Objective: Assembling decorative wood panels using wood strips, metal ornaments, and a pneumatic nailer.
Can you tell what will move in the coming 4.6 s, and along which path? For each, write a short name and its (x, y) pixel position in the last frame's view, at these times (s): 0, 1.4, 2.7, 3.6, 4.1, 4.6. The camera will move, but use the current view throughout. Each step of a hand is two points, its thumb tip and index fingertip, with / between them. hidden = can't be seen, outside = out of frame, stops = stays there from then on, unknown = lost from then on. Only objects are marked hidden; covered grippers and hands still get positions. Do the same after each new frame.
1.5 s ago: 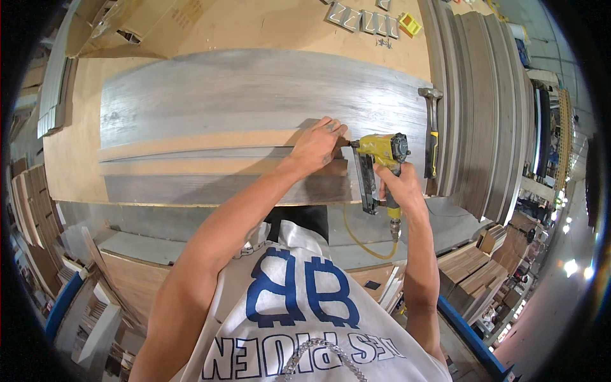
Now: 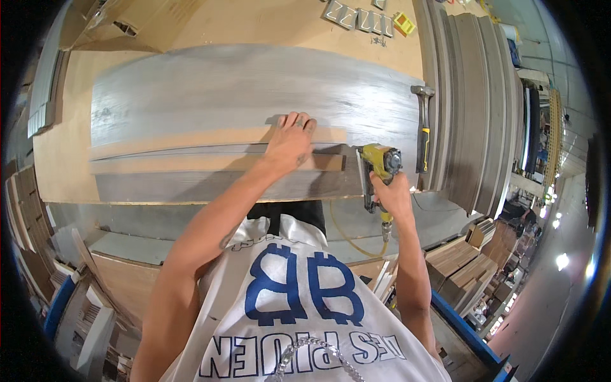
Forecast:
yellow pneumatic nailer: (380, 172) (355, 157) (362, 144) (392, 133) stops
stacked pair of long wood strips: (220, 138) (199, 141) (202, 140) (206, 139) (208, 138) (201, 141)
left hand: (313, 148)/(312, 125) (314, 148)/(317, 126) (311, 145)/(310, 121) (283, 140)/(279, 128) (287, 139)/(285, 126) (287, 138)/(286, 128)
right hand: (373, 174)/(377, 184) (342, 164)/(349, 171) (352, 148)/(360, 159) (343, 57)/(350, 44) (346, 55)/(353, 45) (321, 134)/(323, 118)

